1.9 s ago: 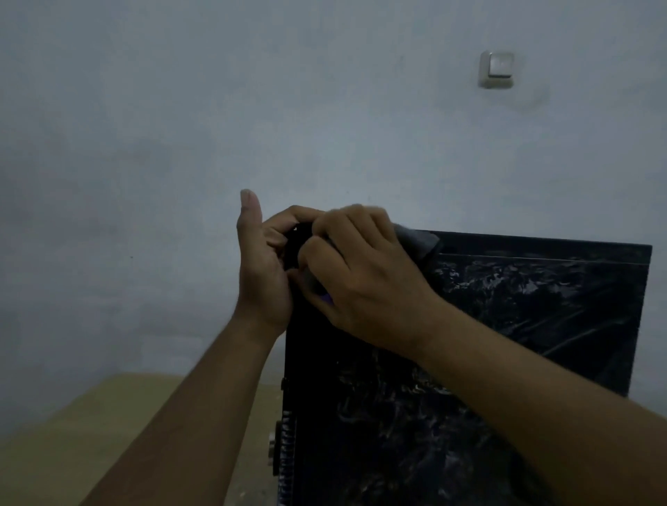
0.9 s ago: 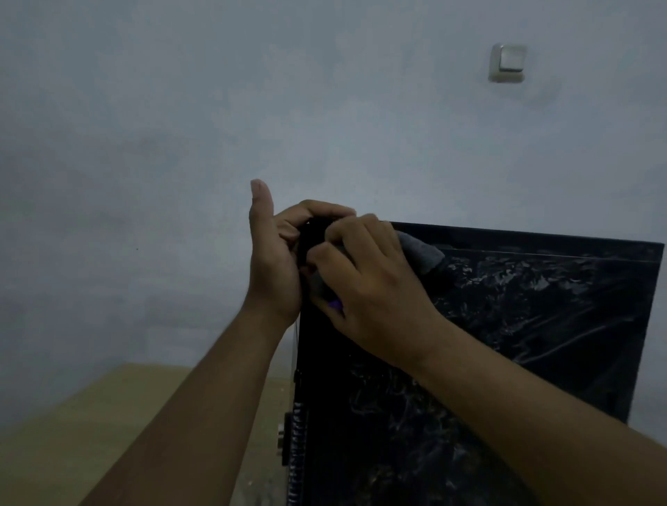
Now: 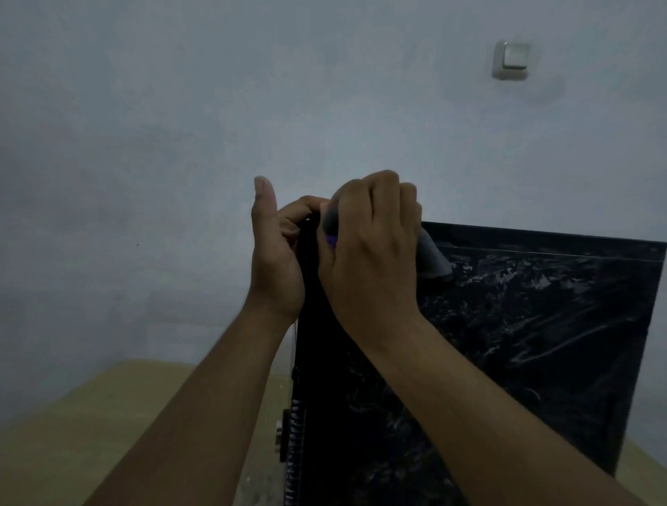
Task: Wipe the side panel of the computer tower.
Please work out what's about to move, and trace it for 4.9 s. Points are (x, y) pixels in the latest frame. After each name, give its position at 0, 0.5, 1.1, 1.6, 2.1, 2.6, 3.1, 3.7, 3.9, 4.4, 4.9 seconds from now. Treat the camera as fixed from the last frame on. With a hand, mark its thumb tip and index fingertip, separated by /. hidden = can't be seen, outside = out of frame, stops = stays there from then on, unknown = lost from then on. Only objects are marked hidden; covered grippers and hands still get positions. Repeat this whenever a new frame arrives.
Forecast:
gray and purple cleaning cloth: (377, 234) (383, 249) (487, 255) (450, 247) (512, 272) (540, 253) (634, 263) (642, 268) (618, 262) (666, 254) outside
left hand: (268, 182)/(352, 226) (275, 183)/(353, 223) (296, 182)/(361, 215) (359, 182)/(354, 221) (549, 142)/(495, 243) (534, 201)/(480, 248) (473, 187)/(471, 224) (475, 192)/(464, 233) (472, 196)/(448, 239) (469, 193)/(466, 228) (470, 196)/(466, 229)
right hand: (346, 209)/(345, 216) (351, 214)/(352, 225) (460, 211)/(464, 222) (406, 221)/(414, 224) (444, 258)/(452, 240) (508, 211)/(509, 221) (627, 220)/(627, 231) (636, 224)/(636, 234) (599, 219)/(605, 227) (654, 214)/(652, 224) (661, 233)/outside

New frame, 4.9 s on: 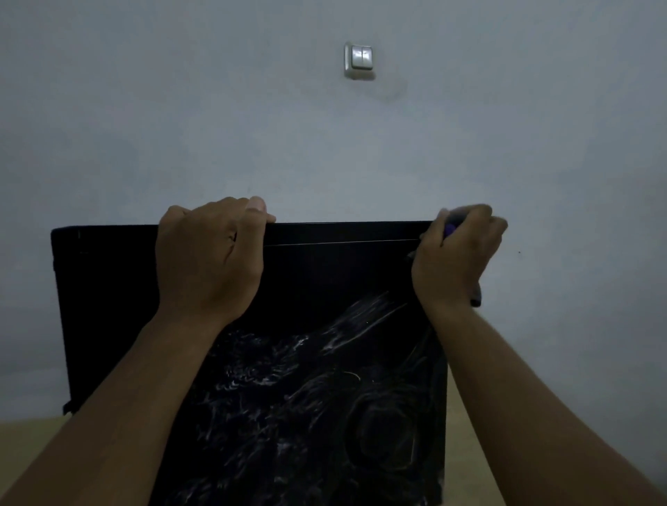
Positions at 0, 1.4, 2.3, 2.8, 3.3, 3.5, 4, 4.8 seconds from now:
gray and purple cleaning cloth: (454, 246) (365, 260) (357, 264) (389, 279) (393, 245) (400, 290) (250, 239) (204, 241)
left hand: (245, 194)/(276, 227) (252, 197)/(268, 236) (252, 196)/(274, 231) (275, 196)/(264, 248) (229, 175)/(238, 222) (61, 178)/(135, 215) (48, 207)/(128, 219) (61, 220)/(144, 228)
right hand: (446, 212)/(450, 219) (328, 234)/(336, 239) (314, 250)/(324, 243) (380, 239)/(384, 246) (376, 212)/(383, 217) (399, 254)/(399, 264) (205, 219)/(220, 214) (166, 205)/(185, 208)

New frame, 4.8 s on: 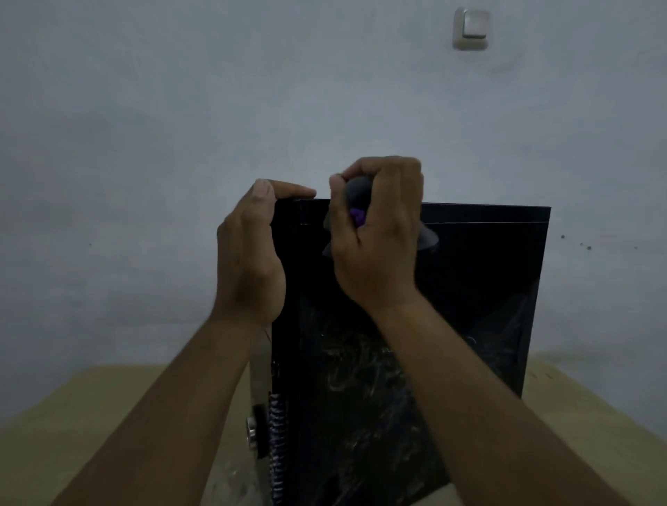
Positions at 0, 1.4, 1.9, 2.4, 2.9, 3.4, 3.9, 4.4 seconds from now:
gray and purple cleaning cloth: (373, 217) (343, 234) (337, 303) (322, 249) (317, 319) (327, 311) (359, 271) (352, 340)
left hand: (257, 191)/(312, 202) (235, 172)/(316, 199) (230, 171)/(308, 196) (223, 181)/(306, 201) (206, 172)/(302, 201) (216, 177)/(302, 200) (250, 186)/(299, 198) (360, 170)/(327, 207)
right hand: (344, 180)/(357, 184) (312, 193)/(322, 203) (284, 321)/(291, 300) (275, 223)/(289, 217) (273, 346)/(266, 335) (277, 294)/(289, 279) (310, 289)/(311, 270) (305, 334)/(315, 319)

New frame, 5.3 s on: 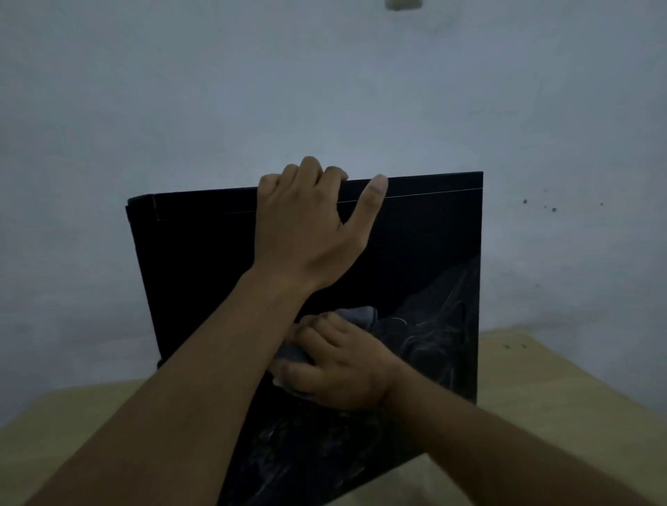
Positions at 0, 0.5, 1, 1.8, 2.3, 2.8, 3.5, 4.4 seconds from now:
gray and purple cleaning cloth: (323, 344) (372, 308) (362, 317) (402, 296) (411, 305) (442, 316) (464, 264) (457, 180)
left hand: (376, 181)/(347, 187) (374, 171)/(348, 185) (375, 175)/(345, 184) (366, 180)/(336, 182) (365, 187)/(332, 183) (366, 188)/(333, 182) (363, 190)/(332, 182) (361, 182)/(334, 186)
right hand: (277, 364)/(276, 350) (356, 279)/(367, 273) (326, 322)/(330, 306) (370, 291)/(377, 273) (376, 307)/(382, 289) (442, 291)/(446, 294) (463, 239)/(467, 247) (445, 148)/(454, 152)

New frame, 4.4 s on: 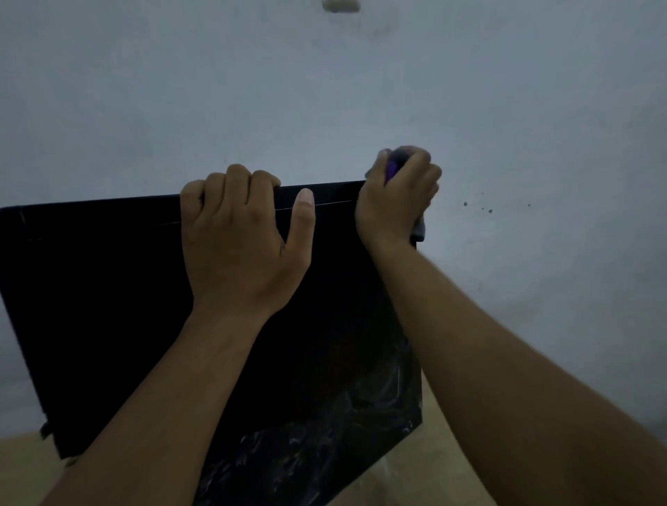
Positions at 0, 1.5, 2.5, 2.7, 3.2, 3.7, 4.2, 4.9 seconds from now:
gray and purple cleaning cloth: (400, 184) (392, 262) (402, 331) (423, 365) (412, 338) (387, 331) (380, 334) (373, 380)
left hand: (297, 187)/(269, 192) (291, 192)/(264, 191) (295, 200)/(260, 186) (294, 200)/(261, 186) (291, 202)/(262, 186) stops
right hand: (387, 151)/(396, 155) (384, 238)/(389, 241) (403, 313)/(418, 301) (427, 347)/(433, 346) (412, 327)/(421, 315) (379, 315)/(399, 296) (363, 327)/(382, 298) (364, 363)/(379, 343)

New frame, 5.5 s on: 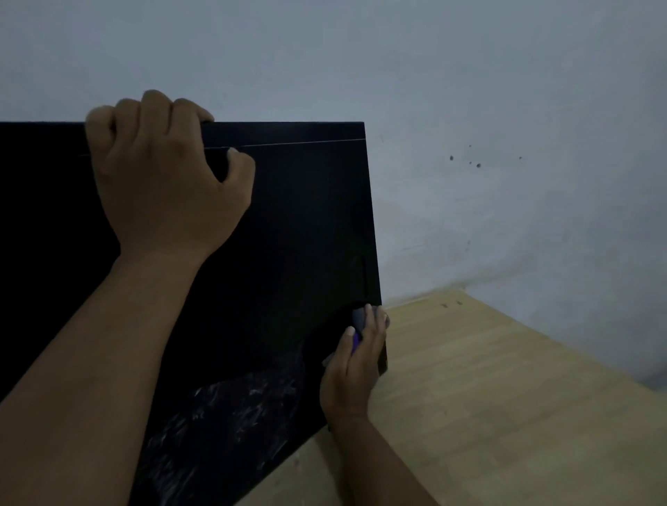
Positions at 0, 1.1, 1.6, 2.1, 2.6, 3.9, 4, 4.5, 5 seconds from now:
gray and purple cleaning cloth: (355, 338) (360, 374) (371, 362) (355, 347) (335, 309) (354, 340) (350, 339) (292, 336) (149, 390)
left hand: (226, 141)/(189, 118) (225, 139)/(186, 119) (228, 144)/(192, 122) (227, 144)/(191, 122) (230, 145)/(192, 123) (228, 145)/(194, 123) (230, 146)/(196, 124) (219, 155)/(187, 123) (138, 156)/(125, 128)
right hand: (353, 324)/(373, 303) (362, 344)/(372, 343) (377, 337)/(380, 333) (353, 327)/(368, 312) (337, 291)/(348, 270) (357, 321)/(364, 310) (344, 320)/(357, 306) (258, 342)/(268, 299) (95, 436)/(76, 386)

